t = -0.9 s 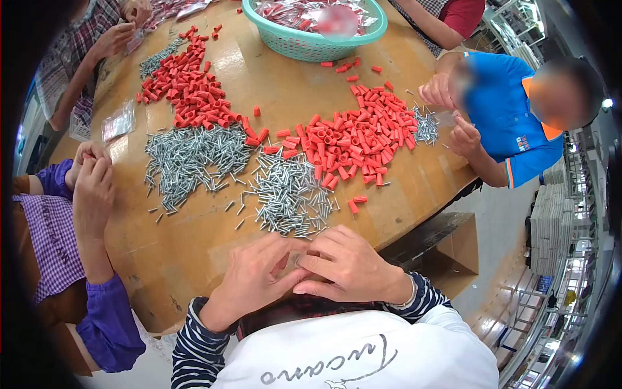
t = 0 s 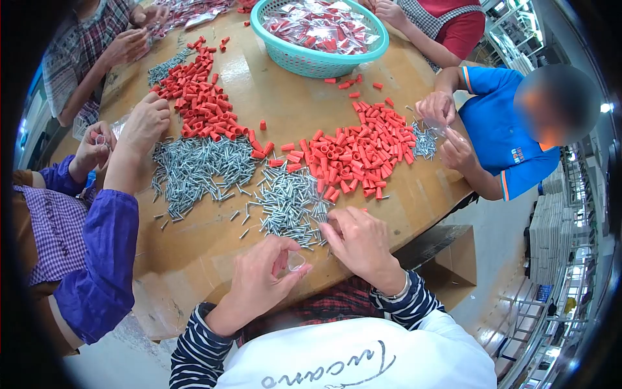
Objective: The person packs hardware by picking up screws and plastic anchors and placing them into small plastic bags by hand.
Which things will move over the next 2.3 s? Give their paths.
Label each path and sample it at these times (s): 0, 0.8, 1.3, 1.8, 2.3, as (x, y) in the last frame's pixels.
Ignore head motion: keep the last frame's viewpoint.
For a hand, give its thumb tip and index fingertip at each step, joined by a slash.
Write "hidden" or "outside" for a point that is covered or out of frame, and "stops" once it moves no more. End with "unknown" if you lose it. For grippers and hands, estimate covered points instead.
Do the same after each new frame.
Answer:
pinch of silver screws: hidden (318, 221) (295, 255) hidden hidden
left hand: (309, 268)/(295, 247) (309, 263)/(289, 246) (301, 260)/(287, 245) (293, 260)/(288, 248) (306, 273)/(296, 248)
right hand: (325, 227)/(332, 220) (321, 230)/(324, 223) (297, 263)/(293, 252) (300, 273)/(303, 263) (303, 270)/(305, 262)

